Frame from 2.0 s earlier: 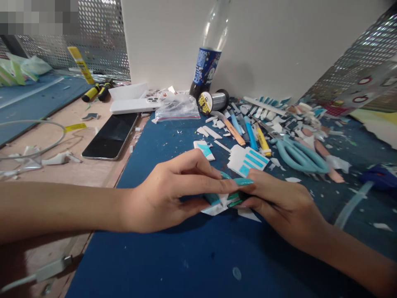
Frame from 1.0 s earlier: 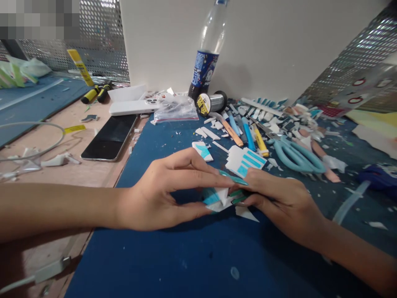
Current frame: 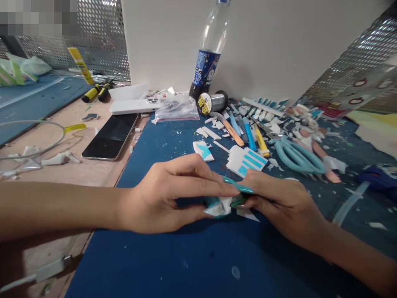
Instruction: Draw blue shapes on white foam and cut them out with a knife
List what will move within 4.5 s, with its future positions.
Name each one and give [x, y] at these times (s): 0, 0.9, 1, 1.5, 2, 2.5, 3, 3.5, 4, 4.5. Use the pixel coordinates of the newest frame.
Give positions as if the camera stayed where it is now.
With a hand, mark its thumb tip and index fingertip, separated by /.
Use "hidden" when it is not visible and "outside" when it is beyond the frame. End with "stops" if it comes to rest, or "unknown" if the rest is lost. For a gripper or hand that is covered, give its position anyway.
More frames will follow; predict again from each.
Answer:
green utility knife: [239, 199] [238, 200] [238, 200] [240, 200] [241, 196] [240, 198] [239, 199] [241, 194] stops
left hand: [213, 203]/[231, 192] [215, 203]/[235, 196] [217, 203]/[235, 195] [216, 207]/[234, 193] [217, 207]/[235, 192] [218, 205]/[233, 194] [217, 208]/[233, 199] [216, 211]/[237, 192] [217, 210]/[235, 188] [215, 206]/[234, 188]
right hand: [241, 191]/[235, 198] [241, 190]/[234, 197] [241, 188]/[233, 197] [242, 190]/[238, 200] [248, 191]/[242, 198] [243, 187]/[234, 194] [243, 192]/[234, 194] [248, 188]/[238, 192] [246, 187]/[237, 192] [243, 183]/[233, 193]

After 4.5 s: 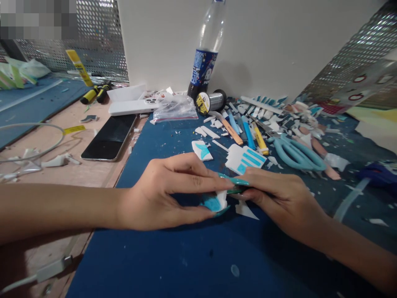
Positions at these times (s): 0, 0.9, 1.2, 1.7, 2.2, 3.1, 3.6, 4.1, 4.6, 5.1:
white foam piece with blue triangular shape: [215, 201] [217, 197] [216, 201] [217, 203] [219, 197] [211, 171] [212, 173] [208, 168] [214, 181] [215, 188]
green utility knife: [238, 190] [241, 189] [240, 195] [240, 195] [241, 190] [238, 175] [240, 176] [239, 175] [241, 178] [243, 171]
left hand: [213, 205]/[231, 186] [214, 217]/[247, 166] [216, 223]/[249, 166] [214, 225]/[247, 158] [215, 217]/[248, 149] [211, 182]/[212, 160] [218, 187]/[209, 182] [216, 180]/[207, 178] [222, 196]/[204, 199] [223, 195]/[215, 182]
right hand: [240, 181]/[231, 191] [241, 181]/[234, 191] [237, 181]/[231, 195] [233, 182]/[235, 203] [235, 179]/[236, 197] [238, 175]/[235, 179] [239, 175]/[234, 179] [242, 172]/[234, 178] [237, 173]/[229, 178] [240, 167]/[230, 173]

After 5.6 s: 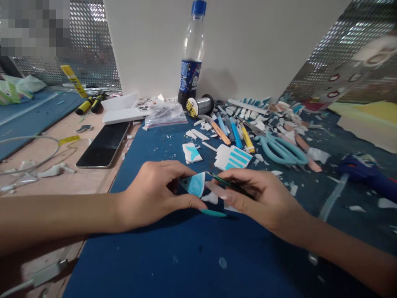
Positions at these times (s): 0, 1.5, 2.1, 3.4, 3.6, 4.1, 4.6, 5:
green utility knife: [228, 184] [219, 185] [218, 185] [220, 182] [220, 182] [220, 182] [222, 180] [228, 173]
left hand: [209, 206]/[195, 179] [207, 193]/[191, 179] [208, 196]/[190, 181] [208, 196]/[194, 182] [208, 201]/[197, 183] [209, 203]/[201, 180] [212, 207]/[201, 187] [205, 197]/[201, 178]
right hand: [213, 185]/[210, 191] [224, 183]/[220, 186] [222, 182]/[220, 187] [223, 183]/[220, 184] [224, 183]/[220, 185] [221, 184]/[218, 185] [223, 179]/[218, 184] [231, 175]/[228, 184]

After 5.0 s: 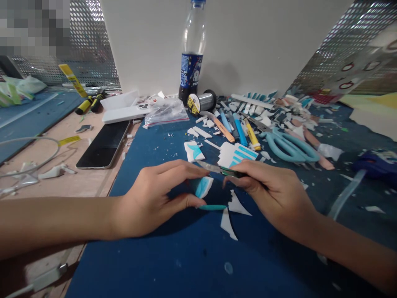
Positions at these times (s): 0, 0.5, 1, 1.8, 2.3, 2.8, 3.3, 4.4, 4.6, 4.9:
white foam piece with blue triangular shape: [203, 187] [201, 184] [201, 184] [202, 185] [199, 184] [197, 181] stops
green utility knife: [233, 173] [231, 179] [231, 179] [237, 167] [231, 183] [223, 191] stops
left hand: [209, 200]/[204, 179] [207, 195]/[207, 173] [206, 195]/[205, 172] [198, 190]/[209, 160] [213, 203]/[203, 172] [208, 203]/[198, 178] [214, 208]/[194, 184] [212, 203]/[192, 182] [213, 203]/[192, 182] [214, 208]/[192, 184]
right hand: [237, 176]/[233, 185] [232, 180]/[225, 184] [234, 180]/[226, 184] [241, 170]/[232, 184] [230, 187]/[227, 191] [226, 191]/[227, 197] [224, 189]/[225, 193] [227, 188]/[226, 194] [230, 188]/[229, 195] [226, 185]/[226, 194]

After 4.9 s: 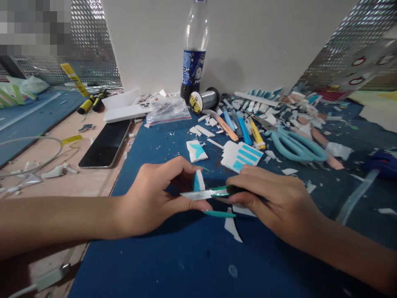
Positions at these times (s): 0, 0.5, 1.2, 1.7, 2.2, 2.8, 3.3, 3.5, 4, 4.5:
green utility knife: [226, 190] [227, 192] [228, 191] [227, 191] [227, 190] [243, 172] [233, 187] [231, 188] [231, 190] [230, 191]
left hand: [219, 210]/[195, 185] [217, 209]/[194, 185] [217, 206]/[194, 186] [217, 210]/[193, 187] [219, 214]/[197, 188] [217, 207]/[204, 180] [217, 205]/[206, 182] [217, 202]/[203, 187] [215, 206]/[209, 185] [214, 203]/[199, 194]
right hand: [230, 186]/[230, 195] [233, 189]/[231, 196] [232, 188]/[231, 196] [230, 185]/[230, 194] [231, 185]/[230, 195] [246, 172]/[238, 180] [237, 187]/[238, 212] [237, 189]/[243, 216] [238, 191]/[242, 216] [238, 193]/[243, 219]

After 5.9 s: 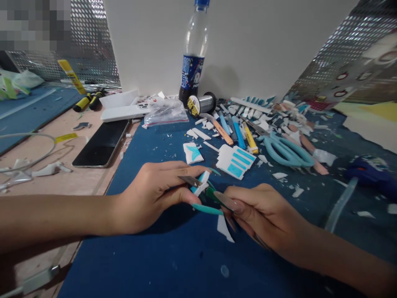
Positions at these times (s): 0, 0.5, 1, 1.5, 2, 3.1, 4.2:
white foam piece with blue triangular shape: [200, 183] [200, 180] [195, 183] [194, 189] [191, 196] [205, 201] [209, 187]
green utility knife: [218, 199] [218, 200] [229, 183] [230, 184] [233, 176] [254, 179] [246, 174]
left hand: [206, 199]/[204, 194] [203, 192]/[206, 172] [208, 200]/[204, 165] [210, 202]/[203, 174] [200, 198]/[207, 173] [203, 194]/[217, 184] [207, 203]/[217, 164]
right hand: [224, 197]/[230, 226] [223, 198]/[231, 226] [227, 172]/[216, 195] [210, 203]/[197, 191] [216, 187]/[208, 187] [224, 188]/[226, 198] [218, 185]/[210, 194]

